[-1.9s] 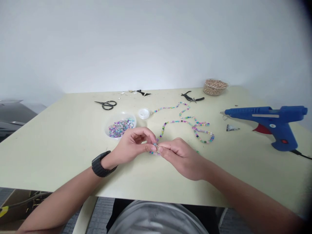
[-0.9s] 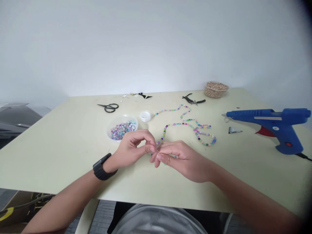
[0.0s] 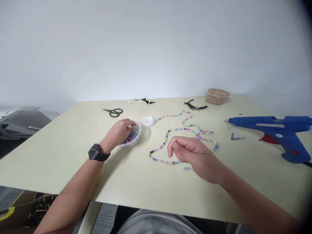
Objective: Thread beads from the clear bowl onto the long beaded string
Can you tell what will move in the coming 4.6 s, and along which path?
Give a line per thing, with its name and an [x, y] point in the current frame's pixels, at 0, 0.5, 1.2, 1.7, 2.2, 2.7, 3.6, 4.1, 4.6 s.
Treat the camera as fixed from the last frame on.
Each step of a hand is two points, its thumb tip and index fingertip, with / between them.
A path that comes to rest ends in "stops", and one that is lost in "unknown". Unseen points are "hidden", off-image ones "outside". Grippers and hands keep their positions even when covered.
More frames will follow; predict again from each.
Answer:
small lilac bead: hidden hidden [148, 134] [157, 147] [158, 148] [158, 149] [159, 151] hidden hidden
left hand: [132, 127]/[137, 127] [131, 128]/[134, 131] [147, 134]/[147, 133] [157, 147]/[156, 144] [159, 150]/[157, 147] [160, 151]/[158, 149] [160, 152]/[160, 152] [158, 149]/[158, 152] [127, 115]/[130, 117]
right hand: [172, 143]/[171, 158] [167, 146]/[167, 163] [167, 148]/[182, 159] [162, 152]/[179, 163] [162, 153]/[178, 163] [162, 153]/[177, 164] [160, 158]/[170, 169] [158, 159]/[158, 172] [176, 140]/[173, 155]

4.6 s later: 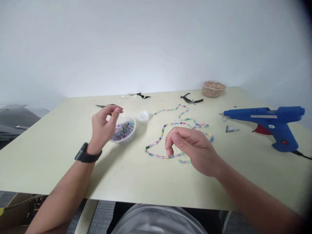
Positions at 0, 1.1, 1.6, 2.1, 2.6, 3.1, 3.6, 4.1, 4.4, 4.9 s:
small blue bead: hidden hidden [144, 127] [149, 136] [150, 138] stops
left hand: [120, 110]/[123, 112] [125, 131]/[126, 134] [141, 128]/[142, 126] [150, 138]/[148, 136] [151, 139]/[150, 137] stops
right hand: [171, 135]/[168, 151] [162, 138]/[170, 152] [161, 142]/[172, 156] [159, 145]/[170, 156] stops

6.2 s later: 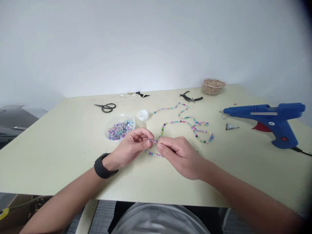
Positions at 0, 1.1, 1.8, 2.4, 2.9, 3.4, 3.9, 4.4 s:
small purple bead: hidden hidden hidden hidden hidden [131, 121] [148, 136] [151, 141]
left hand: [152, 142]/[151, 140] [154, 151]/[154, 154] [124, 128]/[127, 130] [124, 130]/[129, 132] [126, 129]/[129, 132] [130, 121]/[131, 122] [148, 138]/[148, 135] [151, 143]/[152, 140]

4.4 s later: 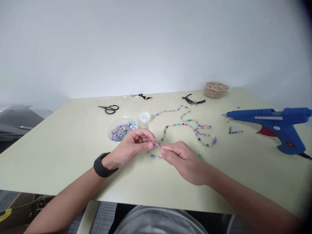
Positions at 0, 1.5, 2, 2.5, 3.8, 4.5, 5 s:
left hand: [154, 145]/[154, 142] [157, 153]/[156, 155] [128, 126]/[129, 128] [130, 127]/[130, 129] [152, 141]/[154, 140] [154, 145]/[155, 143] [154, 145]/[155, 142]
right hand: [160, 149]/[177, 160] [155, 155]/[157, 167] [167, 139]/[165, 154] [167, 137]/[171, 153] [161, 146]/[176, 157] stops

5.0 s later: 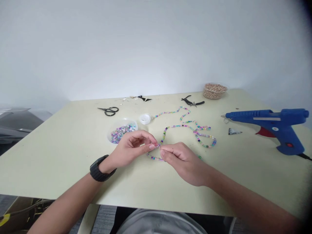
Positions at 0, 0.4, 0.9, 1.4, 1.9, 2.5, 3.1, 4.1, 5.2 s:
small pink bead: hidden hidden hidden hidden hidden hidden [138, 137] [155, 143] [157, 146]
left hand: [154, 147]/[155, 144] [154, 147]/[155, 145] [155, 150]/[157, 148] [157, 154]/[157, 156] [114, 124]/[117, 127] [114, 130]/[116, 132] [136, 137]/[135, 136] [155, 144]/[156, 142] [156, 145]/[156, 144]

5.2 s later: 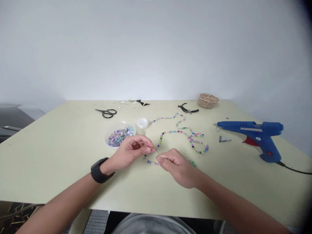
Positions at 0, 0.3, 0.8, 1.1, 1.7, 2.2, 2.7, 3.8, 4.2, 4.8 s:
small pink bead: [154, 150] [153, 150] [154, 151] [154, 152] [154, 155] [152, 159] hidden hidden hidden hidden
left hand: [153, 149]/[153, 148] [153, 150]/[153, 149] [154, 151]/[154, 150] [153, 151]/[154, 150] [153, 155]/[154, 153] [153, 157]/[152, 160] [152, 156]/[151, 158] [116, 128]/[117, 130] [117, 131]/[120, 133] [143, 141]/[144, 140]
right hand: [157, 158]/[173, 166] [157, 160]/[173, 167] [156, 161]/[172, 169] [156, 162]/[172, 169] [156, 161]/[172, 168] [153, 170]/[161, 179] [151, 161]/[149, 174] [166, 143]/[165, 151] [163, 144]/[163, 154] [160, 149]/[162, 158]

